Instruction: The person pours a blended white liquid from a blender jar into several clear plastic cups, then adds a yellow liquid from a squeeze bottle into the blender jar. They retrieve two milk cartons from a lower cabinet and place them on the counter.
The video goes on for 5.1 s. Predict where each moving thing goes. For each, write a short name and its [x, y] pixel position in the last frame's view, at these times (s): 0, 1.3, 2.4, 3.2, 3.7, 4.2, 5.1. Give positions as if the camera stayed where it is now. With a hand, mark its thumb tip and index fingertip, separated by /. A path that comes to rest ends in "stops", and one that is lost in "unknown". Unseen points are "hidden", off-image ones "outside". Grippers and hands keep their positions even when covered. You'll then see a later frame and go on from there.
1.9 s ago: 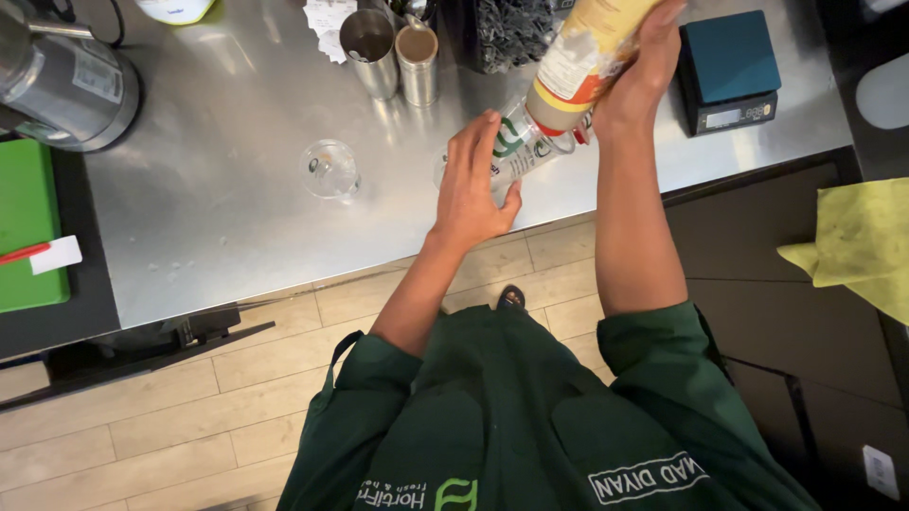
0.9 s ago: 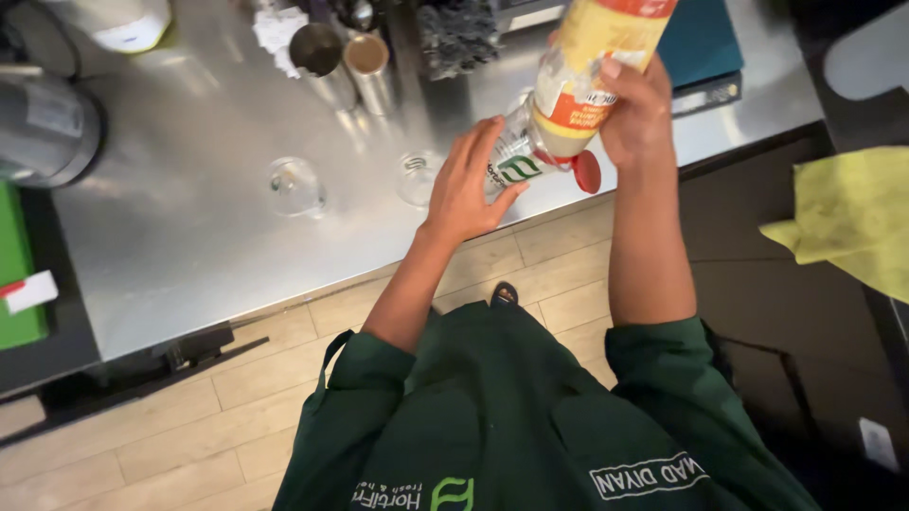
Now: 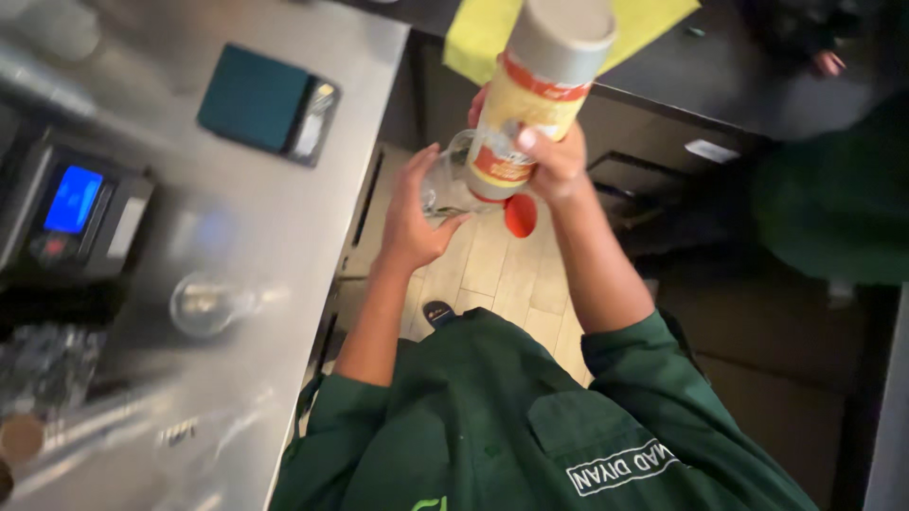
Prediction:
squeeze bottle with yellow label and red cap: [534, 99] outside outside [252, 119] [210, 160] [168, 160] [76, 333]
clear plastic cup with green logo: [454, 179] outside [481, 55] [311, 256] [300, 281] [273, 321] [144, 427]
left hand: [468, 216]/[431, 152] [507, 17]/outside [435, 89]/[479, 31] [276, 250]/[339, 219] [260, 290]/[322, 239] [274, 354]/[271, 294] [196, 400]/[130, 429]
right hand: [524, 141]/[504, 70] outside outside [231, 5]/[208, 96] [181, 61]/[183, 140] [160, 92]/[149, 162] [89, 316]/[49, 327]

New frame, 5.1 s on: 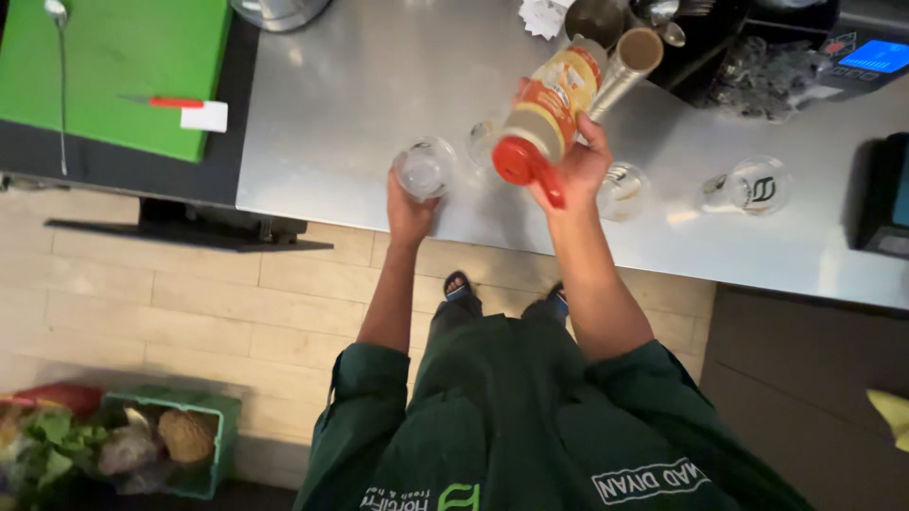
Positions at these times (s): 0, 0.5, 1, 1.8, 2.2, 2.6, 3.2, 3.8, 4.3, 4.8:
squeeze bottle with yellow label and red cap: [551, 105] [559, 100] [553, 117] [608, 153] [601, 159] [621, 145] [619, 143] [625, 140] [607, 119] [523, 28]
clear plastic cup with green logo: [423, 170] [451, 148] stops
left hand: [440, 194]/[403, 153] [414, 186]/[368, 148] [533, 273]/[512, 176] [571, 268]/[560, 227] [564, 263]/[549, 224] [553, 263]/[569, 201] [588, 256]/[617, 197] [609, 254]/[588, 170] [593, 233]/[574, 160] [477, 150]/[429, 70]
right hand: [584, 115]/[543, 79] [596, 122]/[553, 71] [573, 139]/[533, 100] [665, 149]/[593, 126] [648, 143]/[590, 134] [655, 123]/[603, 122] [622, 133]/[604, 129] [600, 163]/[601, 134] [602, 121]/[598, 105] [501, 58]/[523, 11]

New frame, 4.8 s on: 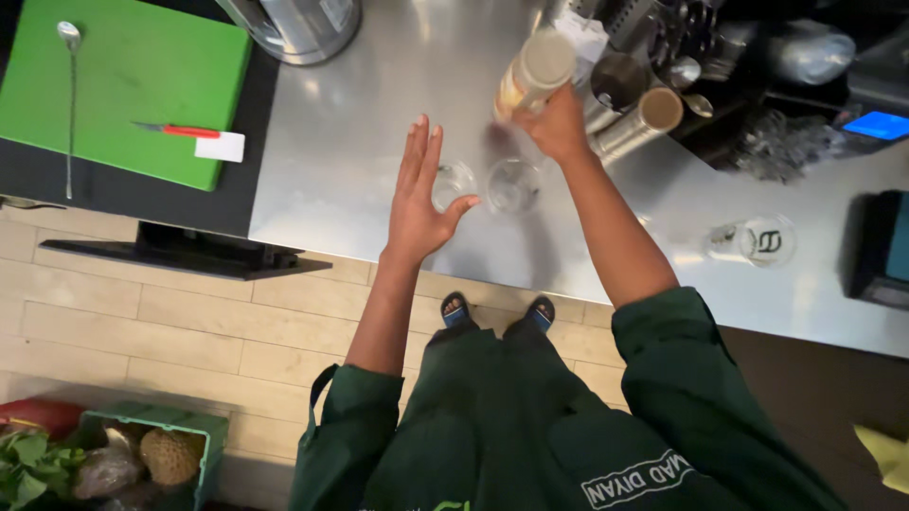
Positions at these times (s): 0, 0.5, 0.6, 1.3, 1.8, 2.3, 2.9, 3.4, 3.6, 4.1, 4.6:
squeeze bottle with yellow label and red cap: [530, 82] [527, 86] [516, 89] [527, 96] [532, 113] stops
clear plastic cup with green logo: [754, 241] [754, 241] [754, 241] [754, 241] [754, 241] [754, 241] [754, 241] [754, 241] [754, 241] [689, 253] [663, 251]
long twisted metal bar spoon: [696, 104] [696, 104] [696, 104] [696, 104] [696, 104] [698, 102] [843, 239] [860, 302] [811, 260] [763, 248] [878, 318]
left hand: [480, 202]/[437, 127] [496, 157]/[468, 96] [503, 144]/[475, 88] [520, 129]/[490, 78] [501, 147]/[470, 92] [533, 218]/[528, 181] [643, 236]/[657, 223] [789, 303]/[811, 268] [777, 310]/[801, 222] [702, 271]/[690, 240] [672, 280]/[655, 230]
right hand: [507, 107]/[530, 65] [502, 116]/[514, 85] [499, 132]/[521, 93] [502, 131]/[514, 99] [533, 154]/[570, 116] [678, 96]/[689, 88] [893, 231]/[854, 250] [849, 299]/[835, 293] [786, 296]/[787, 290] [764, 278]/[765, 273] [838, 327]/[837, 321]

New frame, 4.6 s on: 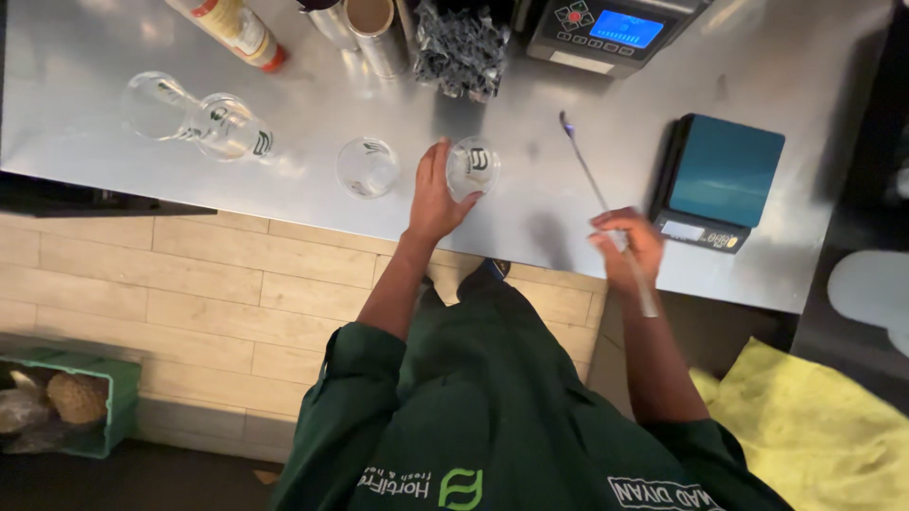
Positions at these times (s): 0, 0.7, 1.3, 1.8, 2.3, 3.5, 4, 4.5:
clear plastic cup with green logo: [472, 168] [486, 182] [487, 184] [480, 182] [458, 189] [461, 177] [434, 176] [429, 195]
long twisted metal bar spoon: [606, 213] [552, 252] [518, 233] [533, 217] [549, 217] [607, 185] [617, 177] [615, 184]
left hand: [476, 196]/[442, 141] [482, 209]/[481, 154] [485, 208]/[478, 160] [479, 209]/[475, 152] [459, 168]/[481, 168] [499, 220]/[478, 116] [498, 208]/[473, 131] [472, 186]/[485, 154]
right hand: [594, 230]/[595, 224] [547, 246]/[542, 239] [515, 224]/[509, 229] [522, 213]/[521, 210] [538, 220]/[532, 214] [644, 161]/[613, 177] [668, 163]/[636, 176] [631, 169]/[610, 183]

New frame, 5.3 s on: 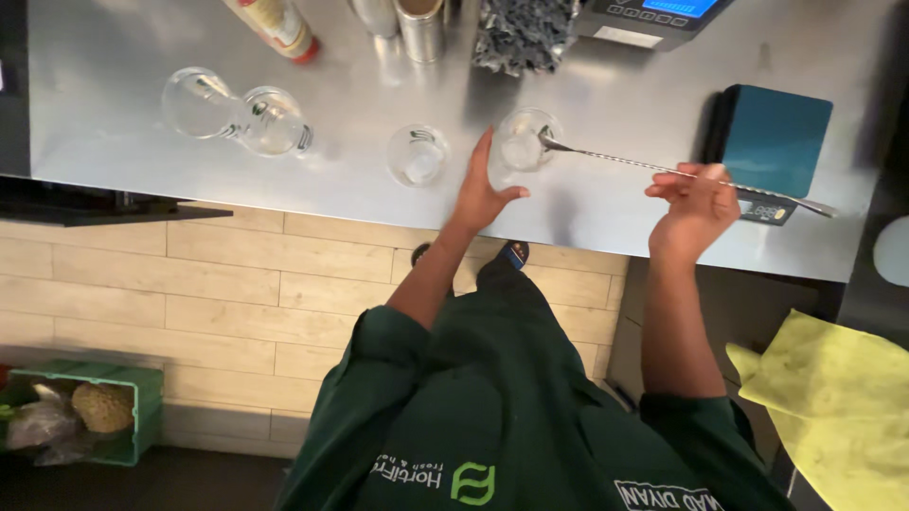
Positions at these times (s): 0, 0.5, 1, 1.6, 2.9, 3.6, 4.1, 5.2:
clear plastic cup with green logo: [274, 122] [274, 122] [274, 122] [274, 122] [274, 122] [274, 122] [274, 122] [297, 87]
clear plastic cup with green logo: [418, 155] [446, 157] [450, 157] [466, 167] [425, 165] [419, 121] [421, 127] [461, 104]
long twisted metal bar spoon: [682, 173] [548, 171] [535, 196] [549, 181] [569, 122] [550, 102] [566, 122] [409, 105]
left hand: [523, 195]/[488, 138] [465, 178]/[425, 133] [453, 169]/[442, 144] [471, 183]/[439, 143] [386, 142]/[432, 147] [403, 136]/[413, 85] [424, 162]/[403, 104] [352, 130]/[311, 68]
right hand: [719, 167]/[687, 172] [537, 167]/[534, 169] [523, 189]/[517, 190] [540, 167]/[530, 177] [547, 129]/[538, 130] [564, 77]/[546, 102] [579, 105]/[563, 118] [376, 98]/[371, 104]

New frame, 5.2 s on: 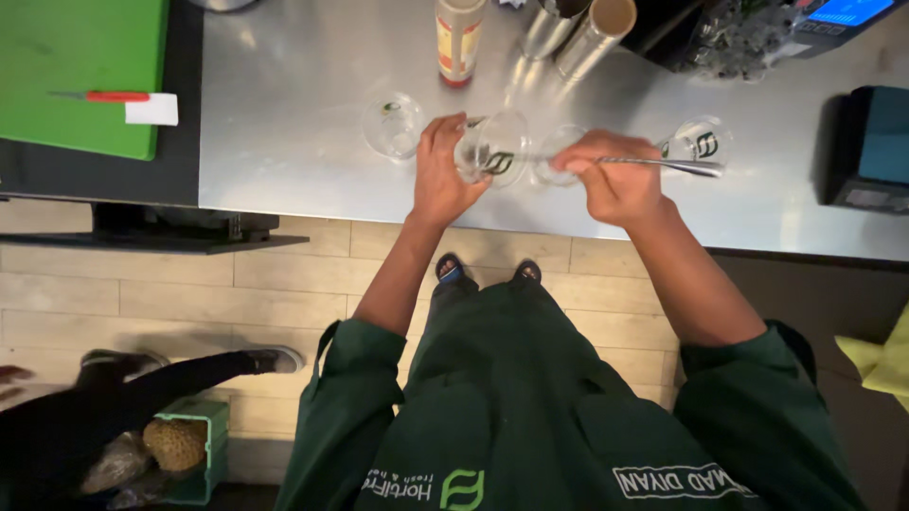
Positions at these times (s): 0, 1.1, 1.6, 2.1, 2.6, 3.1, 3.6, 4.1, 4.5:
clear plastic cup with green logo: [393, 125] [393, 125] [393, 125] [393, 125] [393, 125] [393, 125] [393, 125] [393, 125] [439, 87]
clear plastic cup with green logo: [491, 149] [561, 137] [635, 132] [672, 92] [698, 82] [607, 82] [551, 86] [558, 101] [558, 101]
long twisted metal bar spoon: [604, 160] [673, 148] [701, 119] [720, 114] [736, 78] [698, 66] [671, 72] [680, 80] [568, 65]
left hand: [487, 176]/[464, 125] [525, 163]/[516, 102] [585, 141]/[542, 88] [595, 117]/[562, 67] [591, 104]/[589, 47] [545, 119]/[549, 59] [531, 133]/[509, 73] [450, 160]/[392, 137] [458, 120]/[404, 69]
right hand: [567, 155]/[564, 161] [650, 145]/[648, 151] [692, 109]/[675, 121] [702, 113]/[692, 121] [726, 71]/[708, 84] [670, 72]/[662, 83] [668, 57]/[654, 78] [689, 67]/[669, 79] [562, 64]/[550, 73]

